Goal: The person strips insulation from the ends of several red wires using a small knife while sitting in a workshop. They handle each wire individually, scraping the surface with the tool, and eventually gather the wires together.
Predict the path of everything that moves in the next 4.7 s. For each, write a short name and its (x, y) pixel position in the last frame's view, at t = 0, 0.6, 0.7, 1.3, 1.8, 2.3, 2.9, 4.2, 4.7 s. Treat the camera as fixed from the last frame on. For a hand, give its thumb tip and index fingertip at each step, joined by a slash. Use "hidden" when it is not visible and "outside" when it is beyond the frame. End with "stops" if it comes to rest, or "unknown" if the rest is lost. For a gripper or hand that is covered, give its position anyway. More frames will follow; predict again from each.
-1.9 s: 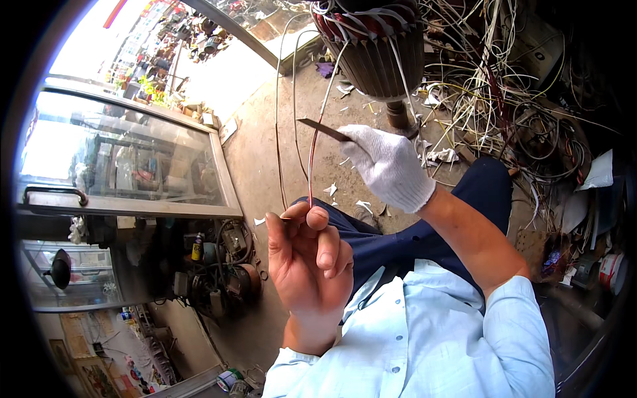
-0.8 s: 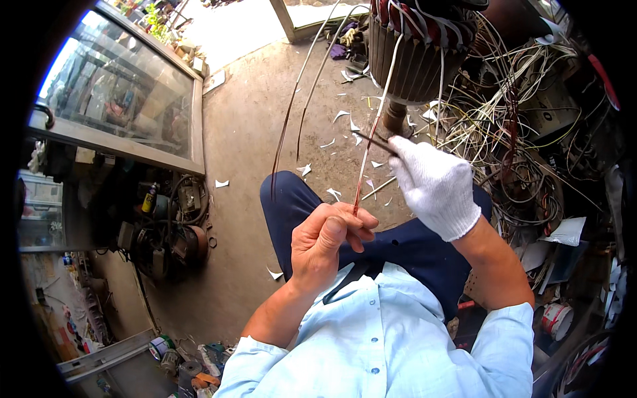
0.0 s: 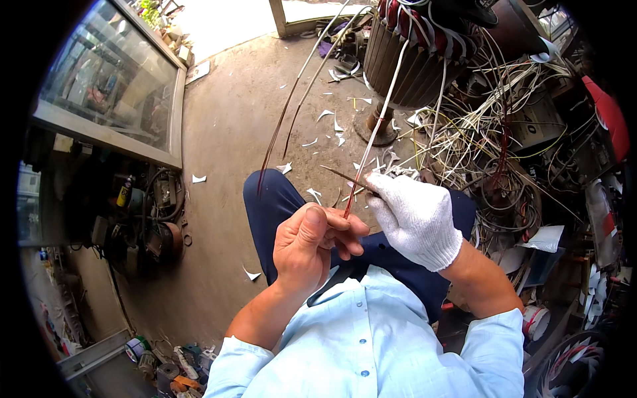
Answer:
small knife: (358, 183) (352, 165) (329, 195) (367, 188) (398, 130) (405, 142) (404, 142) (400, 142) (386, 164)
red wire lead with white sleeve: (372, 139) (368, 127) (363, 126) (380, 129) (383, 135) (391, 134) (390, 134) (386, 131) (384, 133)
left hand: (302, 209)/(340, 225) (276, 202)/(315, 213) (272, 203)/(314, 217) (374, 240)/(352, 239) (371, 242)/(352, 243) (387, 249)/(372, 238) (372, 189)/(370, 195) (383, 251)/(361, 242) (353, 246)/(349, 243)
right hand: (373, 199)/(372, 180) (349, 178)/(355, 160) (343, 196)/(346, 177) (379, 203)/(382, 189) (405, 139)/(414, 138) (386, 154)/(386, 151) (387, 157)/(382, 144) (411, 155)/(419, 154) (409, 170)/(413, 168)

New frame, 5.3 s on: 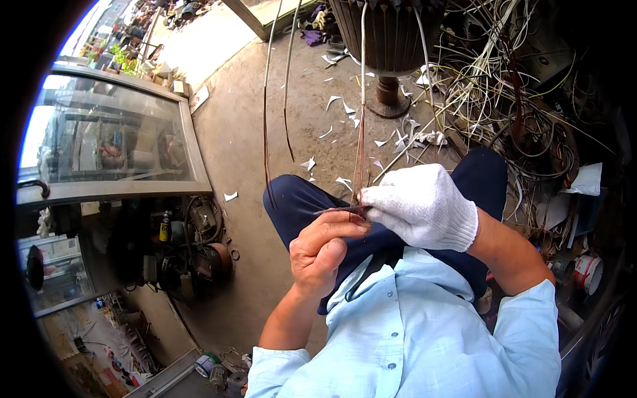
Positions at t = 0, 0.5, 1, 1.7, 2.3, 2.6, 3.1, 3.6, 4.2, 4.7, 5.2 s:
small knife: (353, 208) (377, 145) (377, 156) (366, 129) (384, 191) (391, 176) (371, 134) (379, 146) (387, 132) (385, 85) (400, 170)
red wire lead with white sleeve: (362, 119) (370, 106) (362, 113) (355, 126) (378, 116) (360, 137) (370, 128) (368, 127) (383, 127) (377, 104) (327, 130)
left hand: (341, 245)/(362, 229) (312, 144)/(329, 131) (352, 183)/(357, 175) (365, 228)/(372, 222) (395, 229)/(378, 228) (305, 218)/(355, 221) (290, 221)/(338, 222) (384, 238)/(376, 224) (407, 225)/(385, 226) (394, 224)/(378, 229) (263, 192)/(313, 203)
right hand: (376, 212)/(372, 199) (363, 165)/(367, 158) (388, 163)/(386, 151) (377, 153)/(373, 141) (406, 193)/(408, 184) (395, 191)/(395, 169) (379, 146)/(383, 136) (390, 151)/(397, 138) (393, 139)/(411, 128) (391, 111)/(404, 94) (392, 176)/(394, 150)

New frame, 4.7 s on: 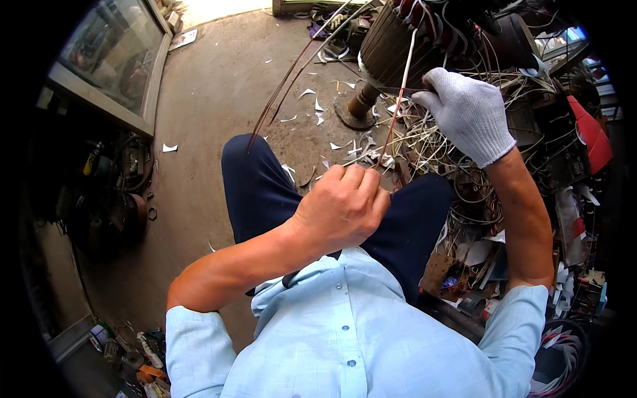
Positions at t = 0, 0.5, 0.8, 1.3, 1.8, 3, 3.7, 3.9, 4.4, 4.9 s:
small knife: (416, 91) (395, 158) (355, 124) (370, 112) (394, 101) (412, 116) (360, 161) (374, 117) (358, 122) (354, 148)
red wire lead with white sleeve: (398, 101) (442, 88) (422, 86) (389, 119) (386, 105) (424, 102) (423, 116) stops
red wire lead with white sleeve: (295, 65) (295, 65) (295, 65) (295, 65) (295, 65) (303, 36) (367, 98) stops
left hand: (370, 205)/(358, 204) (334, 105)/(405, 127) (301, 130)/(348, 135) (317, 166)/(340, 183) (352, 192)/(343, 193) (304, 44)/(299, 43) (345, 183)/(355, 188) (350, 187)/(361, 190) (338, 202)/(350, 207) (330, 210)/(332, 200)
right hand: (411, 111)/(426, 104) (392, 159)/(393, 142) (378, 132)/(383, 117) (378, 129)/(384, 130) (393, 125)/(400, 128) (413, 123)/(413, 122) (374, 153)/(382, 148) (382, 130)/(387, 126) (367, 143)/(370, 136) (377, 148)/(382, 147)

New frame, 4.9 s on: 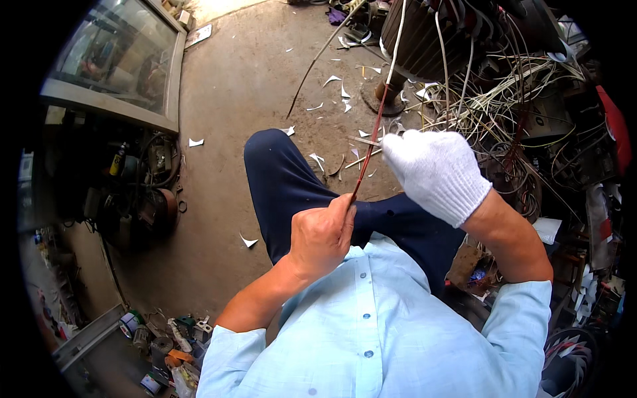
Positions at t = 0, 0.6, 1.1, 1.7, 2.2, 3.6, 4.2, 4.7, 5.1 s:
small knife: (376, 143) (403, 130) (397, 134) (340, 161) (357, 119) (410, 88) (403, 85) (367, 160) (367, 139)
red wire lead with white sleeve: (385, 92) (391, 97) (402, 106) (375, 73) (364, 80) (392, 92) (394, 96) (386, 83) (386, 83)
left hand: (353, 208)/(355, 197) (365, 222)/(364, 221) (369, 222)/(390, 202) (279, 170)/(324, 187) (286, 178)/(334, 191) (379, 217)/(358, 210) (357, 204)/(346, 200) (368, 218)/(352, 207) (323, 206)/(350, 208)
right hand: (401, 144)/(406, 141) (392, 156)/(391, 139) (385, 153)/(373, 146) (358, 153)/(368, 149) (370, 126)/(379, 127) (407, 110)/(422, 112) (414, 111)/(424, 112) (387, 155)/(399, 149) (379, 158)/(384, 149)

